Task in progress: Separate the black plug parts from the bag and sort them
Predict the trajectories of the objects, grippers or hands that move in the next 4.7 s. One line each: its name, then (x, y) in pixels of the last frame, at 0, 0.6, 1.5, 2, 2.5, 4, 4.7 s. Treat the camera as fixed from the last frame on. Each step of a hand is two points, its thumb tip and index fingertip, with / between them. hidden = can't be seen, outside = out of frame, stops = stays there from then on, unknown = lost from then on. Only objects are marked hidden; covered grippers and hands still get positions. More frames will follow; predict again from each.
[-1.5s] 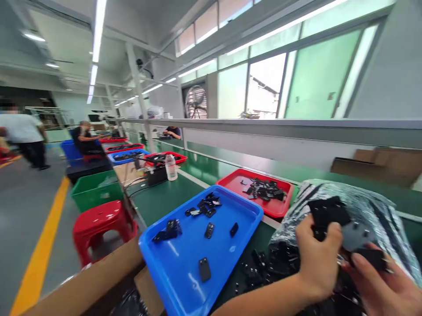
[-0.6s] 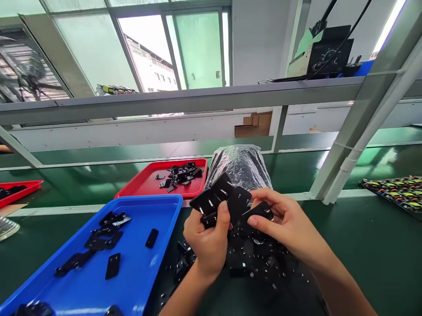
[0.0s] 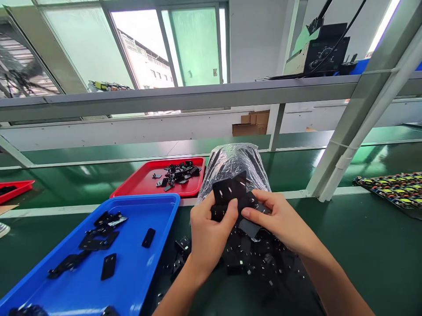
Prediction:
bunch of black plug parts: (234, 197) (239, 196) (245, 201) (248, 202) (250, 199) (258, 211) hidden
left hand: (236, 200)/(233, 209) (242, 207)/(236, 222) (243, 206)/(242, 226) (235, 211)/(238, 234) (236, 198)/(240, 237) (246, 215)/(234, 244) (187, 186)/(194, 176)
right hand: (239, 215)/(242, 215) (266, 181)/(263, 182) (251, 193)/(261, 209) (253, 193)/(258, 210) (257, 193)/(272, 211) (257, 201)/(259, 221) (228, 218)/(228, 226)

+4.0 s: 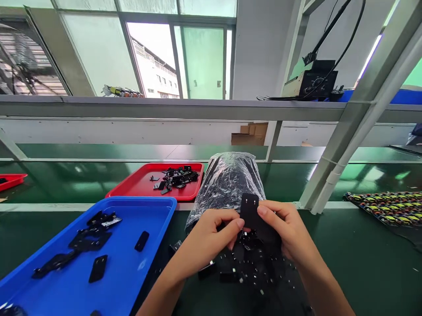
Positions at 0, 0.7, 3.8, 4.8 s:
black two-pin plug part: hidden (194, 212) outside outside
left hand: (244, 218)/(231, 244) (191, 189)/(198, 180) outside outside
right hand: (254, 206)/(255, 225) (226, 221)/(225, 230) outside outside

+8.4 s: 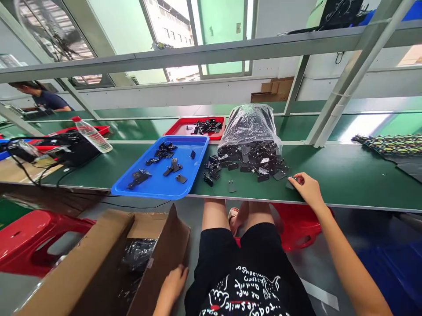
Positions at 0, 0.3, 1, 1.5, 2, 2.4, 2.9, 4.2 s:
black two-pin plug part: hidden hidden (221, 178) (238, 177) stops
black two-pin plug part: (291, 183) (252, 218) (237, 181) (244, 177) stops
right hand: (287, 178)/(292, 182) (249, 219)/(251, 218) (238, 177)/(235, 178) (246, 173)/(242, 171) (238, 192)/(237, 181) (252, 180)/(248, 178) (264, 180)/(262, 179) (255, 184)/(253, 181)

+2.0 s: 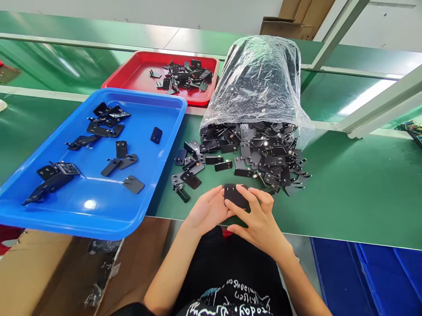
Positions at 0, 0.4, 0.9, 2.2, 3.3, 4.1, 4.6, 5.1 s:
black two-pin plug part: hidden hidden hidden (253, 196) (254, 199) (247, 186) (257, 216) hidden
right hand: (229, 224)/(228, 203) (256, 211)/(249, 206) (272, 197)/(269, 196) (257, 207)/(255, 202) (258, 211)/(258, 204) (280, 193)/(284, 177) (279, 195)/(278, 184) (278, 196)/(277, 186)

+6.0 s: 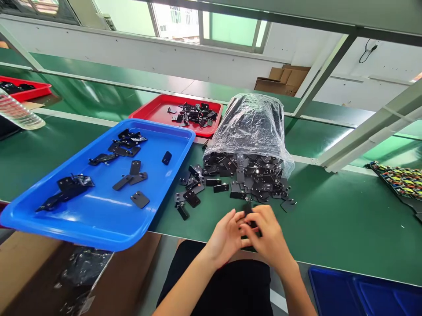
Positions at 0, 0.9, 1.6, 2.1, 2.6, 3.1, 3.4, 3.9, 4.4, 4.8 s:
black two-pin plug part: hidden (205, 204) (210, 213) (240, 230) (248, 225) (249, 229) (249, 231) (243, 220) (244, 224) (245, 226)
black two-pin plug part: hidden (196, 224) (208, 231) (251, 236) (255, 225) (265, 233) (266, 235) (258, 225) stops
left hand: (236, 209)/(247, 212) (200, 199)/(206, 187) (208, 202)/(212, 189) (232, 214)/(242, 202) (236, 214)/(243, 199) (236, 212)/(253, 200) (233, 213)/(252, 201) (227, 206)/(246, 194) (226, 207)/(246, 194) (227, 207)/(250, 196)
right hand: (245, 224)/(246, 223) (208, 133)/(211, 131) (241, 208)/(245, 204) (247, 236)/(244, 231) (256, 225)/(253, 207) (269, 255)/(289, 220) (257, 253)/(273, 215) (253, 240)/(262, 210) stops

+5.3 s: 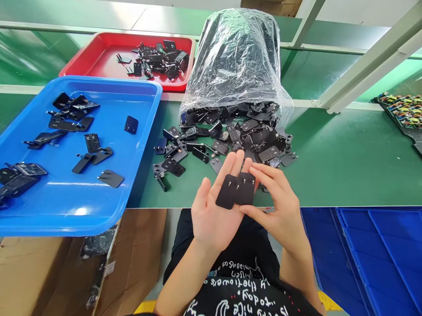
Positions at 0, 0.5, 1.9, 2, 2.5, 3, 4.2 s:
black two-pin plug part: (228, 192) (226, 189) (224, 187) (222, 186) (216, 182) (218, 185) (224, 187)
black two-pin plug part: (245, 189) (240, 188) (240, 187) (239, 186) (233, 182) (234, 186) (239, 188)
left hand: (206, 173)/(233, 154) (221, 179)/(235, 157) (206, 173)/(233, 158) (204, 172)/(232, 157) (198, 169)/(226, 152) (200, 171)/(227, 150) (214, 173)/(234, 156)
right hand: (239, 205)/(249, 169) (233, 204)/(242, 170) (241, 213)/(251, 168) (246, 211)/(254, 170) (263, 192)/(265, 179) (264, 183)/(260, 177) (263, 170)/(263, 187)

